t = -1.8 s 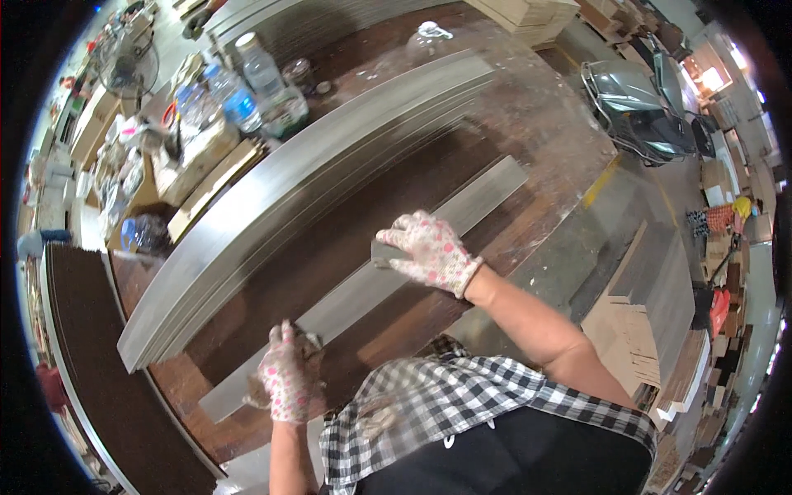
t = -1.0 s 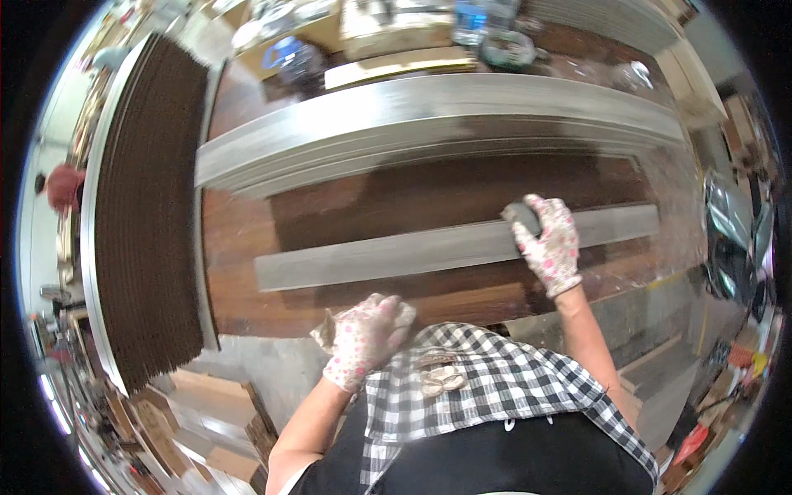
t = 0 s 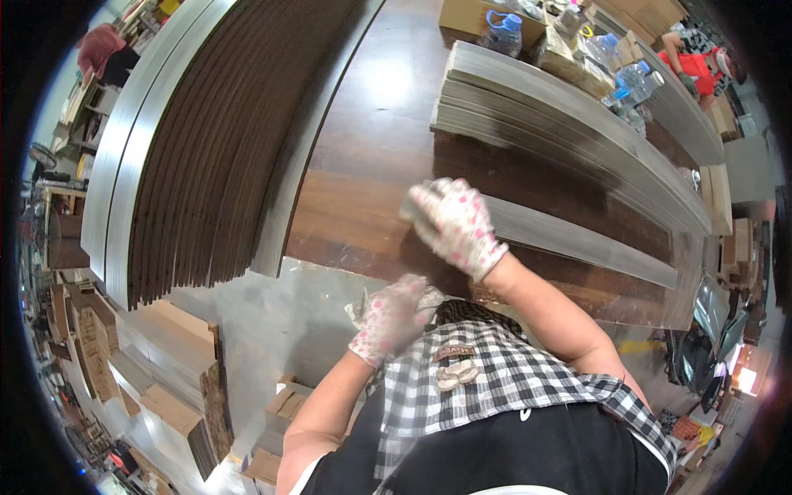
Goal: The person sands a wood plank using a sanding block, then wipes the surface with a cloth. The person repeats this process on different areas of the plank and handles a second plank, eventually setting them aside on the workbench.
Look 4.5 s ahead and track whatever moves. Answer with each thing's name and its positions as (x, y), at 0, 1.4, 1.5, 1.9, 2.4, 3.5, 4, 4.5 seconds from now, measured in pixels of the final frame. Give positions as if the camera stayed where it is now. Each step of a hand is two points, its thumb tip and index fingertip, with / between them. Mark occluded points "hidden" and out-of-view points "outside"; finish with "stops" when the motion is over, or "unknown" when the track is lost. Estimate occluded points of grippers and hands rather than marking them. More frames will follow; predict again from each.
gray sanding block: (413, 208) (643, 283) (636, 274) (669, 295) (620, 286) (525, 256) (625, 242) (617, 240)
stained white cloth: (398, 304) (545, 265) (550, 261) (532, 255) (532, 256) (472, 296) (565, 230) (358, 195)
left hand: (429, 309)/(424, 279) (553, 269)/(566, 245) (557, 266)/(575, 237) (533, 265)/(548, 225) (526, 261)/(547, 226) (476, 284)/(481, 271) (585, 272)/(600, 242) (380, 173)/(379, 165)
right hand: (422, 221)/(416, 191) (634, 283)/(640, 277) (629, 279)/(640, 269) (665, 293)/(674, 292) (617, 292)/(632, 280) (517, 274)/(538, 242) (625, 245)/(638, 237) (618, 241)/(633, 232)

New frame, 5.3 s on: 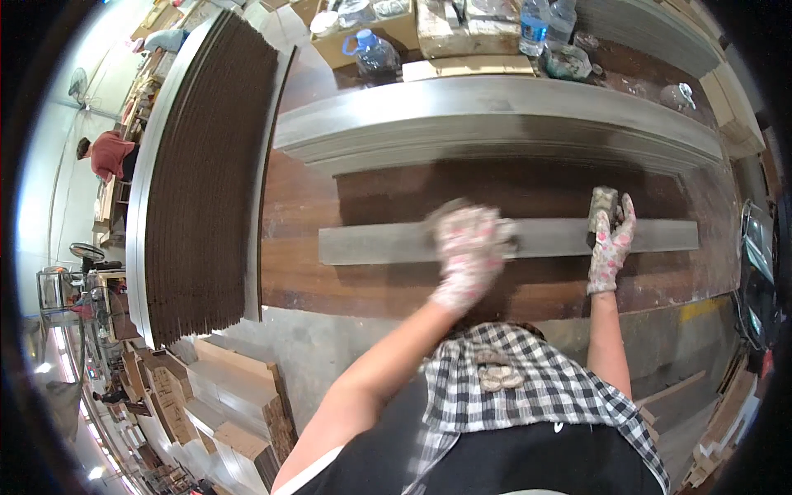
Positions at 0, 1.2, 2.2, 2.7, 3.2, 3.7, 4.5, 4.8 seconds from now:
gray sanding block: (603, 210) (671, 234) (718, 254) (733, 229) (737, 254) (679, 260) (709, 246) (607, 204)
stained white cloth: (473, 231) (651, 221) (695, 241) (697, 227) (692, 260) (654, 262) (663, 275) (562, 280)
pair of long gray wood planks: (520, 238) (520, 238) (519, 211) (503, 175) (518, 177) (523, 184) (567, 228) (569, 236)
left hand: (493, 239)/(485, 211) (418, 226)/(412, 205) (466, 258)/(481, 233) (497, 198)/(492, 163) (494, 194)/(498, 179) (497, 196)/(495, 184) (545, 269)/(550, 195) (564, 289)/(565, 253)
right hand: (599, 211)/(622, 194) (659, 231)/(682, 226) (718, 247)/(730, 255) (732, 231)/(751, 229) (736, 256)/(751, 254) (682, 259)/(694, 267) (699, 257)/(711, 245) (612, 217)/(623, 181)

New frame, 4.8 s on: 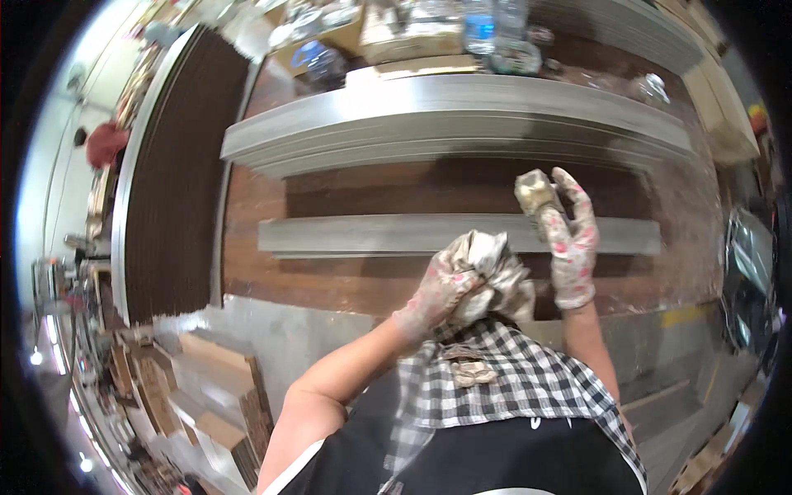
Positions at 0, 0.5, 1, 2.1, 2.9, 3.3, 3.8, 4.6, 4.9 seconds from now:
gray sanding block: (538, 197) (406, 212) (443, 190) (592, 205) (671, 221) (661, 258) (645, 251) (369, 253) (286, 255)
stained white cloth: (490, 275) (435, 327) (412, 332) (435, 275) (407, 266) (408, 266) (416, 265) (332, 331) (323, 337)
left hand: (490, 284)/(496, 247) (448, 315)/(438, 305) (414, 316)/(429, 304) (437, 272)/(449, 226) (420, 256)/(419, 209) (420, 252)/(420, 211) (428, 250)/(431, 200) (337, 318)/(340, 297) (325, 323)/(325, 308)
right hand: (542, 210)/(558, 173) (409, 223)/(405, 188) (441, 206)/(430, 170) (566, 208)/(577, 190) (663, 221)/(669, 206) (654, 266)/(671, 250) (628, 248)/(651, 242) (370, 265)/(374, 232) (296, 268)/(286, 239)

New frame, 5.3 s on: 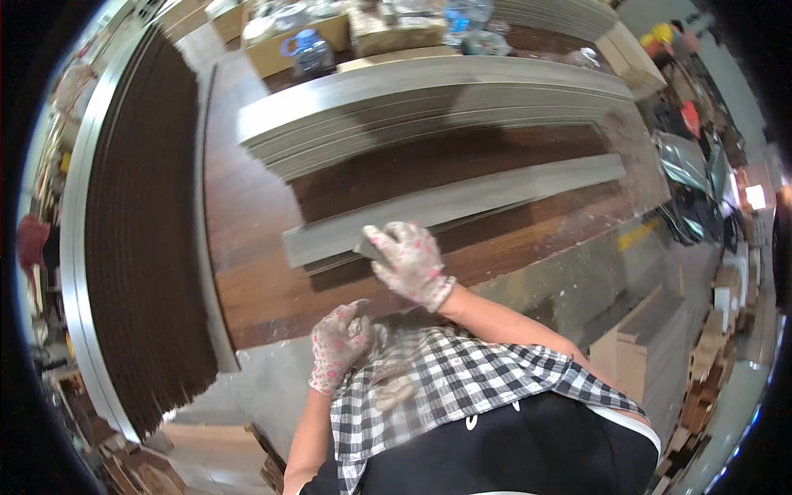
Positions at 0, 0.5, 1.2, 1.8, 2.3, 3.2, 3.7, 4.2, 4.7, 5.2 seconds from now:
gray sanding block: (371, 246) (587, 190) (516, 162) (370, 210) (271, 244) (621, 145) (635, 123) (540, 118) (527, 127) (517, 140)
stained white cloth: (364, 339) (441, 299) (507, 196) (412, 216) (327, 232) (611, 156) (602, 138) (514, 160) (507, 166) (502, 182)
pair of long gray wood planks: (458, 199) (458, 199) (458, 199) (458, 199) (458, 199) (447, 215) (240, 149) (187, 233) (183, 211) (169, 227)
left hand: (366, 318)/(364, 302) (440, 276)/(443, 258) (501, 197)/(490, 179) (262, 277)/(246, 264) (230, 289)/(211, 274) (444, 240)/(438, 190) (252, 280)/(199, 264) (198, 242)/(172, 248) (195, 223)/(173, 218) (210, 239)/(190, 229)
right hand: (377, 262)/(371, 225) (582, 188)/(595, 177) (507, 177)/(534, 141) (368, 229)/(367, 180) (283, 266)/(271, 211) (638, 141)/(626, 132) (633, 128)/(644, 109) (536, 128)/(553, 100) (521, 132)/(540, 106) (509, 149)/(519, 120)

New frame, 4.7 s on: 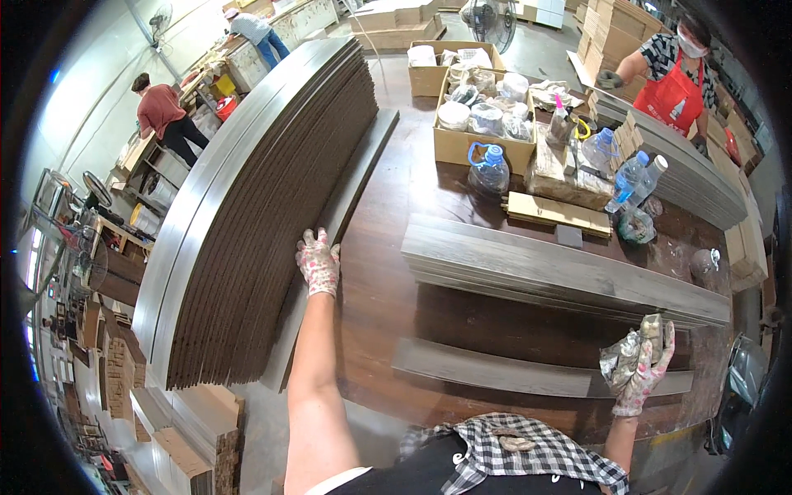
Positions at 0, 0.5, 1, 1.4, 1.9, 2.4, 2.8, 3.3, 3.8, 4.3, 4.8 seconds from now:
gray sanding block: (652, 337) (640, 344) (538, 340) (427, 336) (415, 335) (531, 352) (551, 356) (643, 364) (614, 378) (631, 389) (672, 393)
stained white cloth: (622, 361) (612, 371) (478, 407) (468, 441) (451, 435) (461, 414) (486, 418) (491, 411) (466, 423) (463, 430) (502, 431)
pair of long gray wood planks: (330, 230) (331, 253) stops
long gray wood plank: (544, 377) (544, 377) (544, 377) (544, 377) (544, 377) (544, 377) (544, 377) (544, 377) (566, 395) (554, 400) (569, 389)
left hand: (336, 249)/(318, 230) (357, 286)/(344, 268) (469, 414)/(465, 388) (456, 432)/(448, 426) (438, 421)/(445, 411) (447, 408)/(458, 395) (473, 407)/(484, 387) (504, 391)/(521, 342) (479, 399)/(496, 368) (475, 410)/(491, 370) (516, 416)/(535, 376)
right hand: (647, 342)/(669, 321) (632, 350)/(649, 326) (525, 357)/(538, 324) (429, 347)/(432, 317) (416, 342)/(413, 316) (523, 362)/(527, 331) (551, 370)/(557, 342) (629, 370)/(638, 352) (615, 382)/(625, 356) (627, 400)/(636, 382) (663, 397)/(672, 386)

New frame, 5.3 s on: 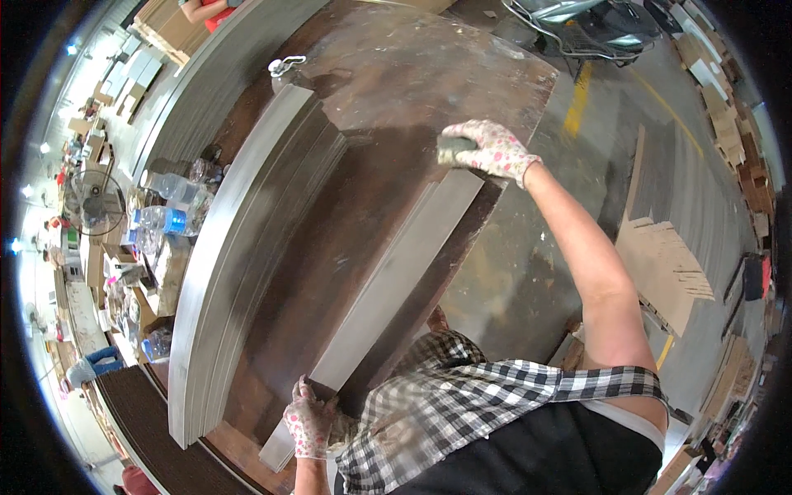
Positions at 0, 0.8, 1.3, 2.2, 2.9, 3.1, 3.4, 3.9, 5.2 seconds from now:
gray sanding block: (455, 150) (478, 201) (443, 252) (292, 430) (389, 314) (429, 249) (388, 263) (340, 300) (462, 154)
stained white cloth: (338, 431) (342, 426) (342, 422) (350, 459) (343, 440) (337, 443) (281, 428) (270, 442) (456, 173)
left hand: (334, 405)/(302, 377) (332, 402)/(300, 375) (333, 397)/(299, 371) (342, 451)/(333, 447) (328, 431)/(324, 425) (320, 428)/(316, 423) (270, 431)/(263, 425) (274, 457)/(265, 455) (320, 405)/(298, 393)
right hand: (453, 163)/(452, 137) (466, 220)/(477, 185) (430, 270)/(439, 236) (307, 436)/(280, 425) (391, 316)/(380, 296) (417, 251)/(430, 223) (378, 270)/(383, 239) (337, 307)/(332, 280) (453, 163)/(466, 134)

